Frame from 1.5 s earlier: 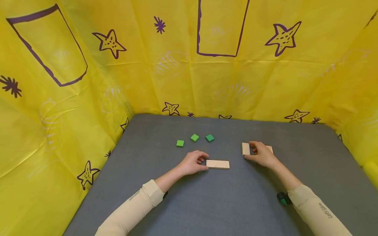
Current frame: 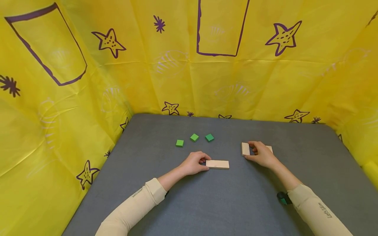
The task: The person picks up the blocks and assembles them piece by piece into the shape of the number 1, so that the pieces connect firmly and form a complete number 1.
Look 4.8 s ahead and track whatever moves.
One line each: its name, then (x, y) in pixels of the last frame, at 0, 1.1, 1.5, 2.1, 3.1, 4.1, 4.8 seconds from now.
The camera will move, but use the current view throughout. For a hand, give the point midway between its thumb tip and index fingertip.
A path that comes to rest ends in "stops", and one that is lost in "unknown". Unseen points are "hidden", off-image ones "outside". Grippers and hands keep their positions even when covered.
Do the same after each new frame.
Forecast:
long light wooden block: (217, 164) (217, 170) (217, 175) (219, 185) (220, 193) stops
left hand: (208, 166) (207, 171) (207, 176) (208, 186) (209, 194) stops

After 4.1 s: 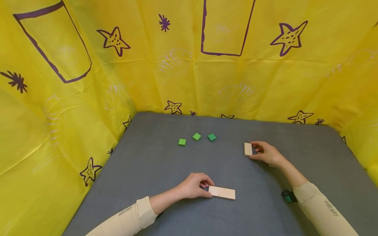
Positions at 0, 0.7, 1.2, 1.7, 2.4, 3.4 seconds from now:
short light wooden block: (248, 149) (248, 149) (248, 150) (247, 152) (244, 155) (235, 163)
right hand: (249, 151) (249, 151) (249, 152) (248, 153) (246, 156) (237, 164)

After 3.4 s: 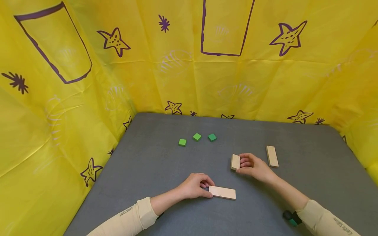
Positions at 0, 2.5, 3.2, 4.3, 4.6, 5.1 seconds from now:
short light wooden block: (235, 163) (222, 178) stops
right hand: (237, 164) (223, 181) (224, 180) (234, 173) (238, 170) (245, 163)

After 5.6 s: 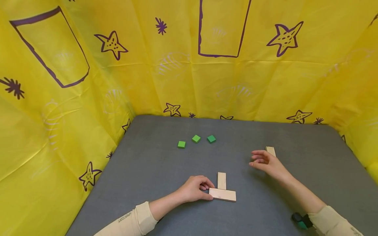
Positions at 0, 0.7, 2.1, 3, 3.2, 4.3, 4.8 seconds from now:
right hand: (251, 159) (262, 153) (275, 152) (274, 156) (273, 157) stops

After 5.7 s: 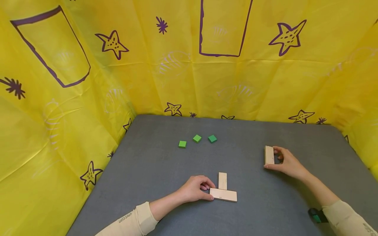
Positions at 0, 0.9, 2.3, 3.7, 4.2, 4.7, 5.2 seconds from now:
long light wooden block: (269, 156) (262, 156) (236, 162) (223, 160) stops
right hand: (269, 158) (262, 157) (235, 164) (221, 163) stops

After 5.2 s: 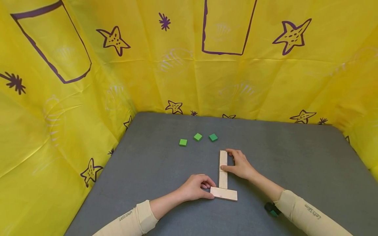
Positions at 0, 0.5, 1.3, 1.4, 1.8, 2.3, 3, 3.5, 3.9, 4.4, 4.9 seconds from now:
right hand: (222, 159) (223, 160) (227, 154) (227, 154) (227, 152) (226, 147) (223, 144) (220, 141) (218, 140) (215, 139) (213, 139)

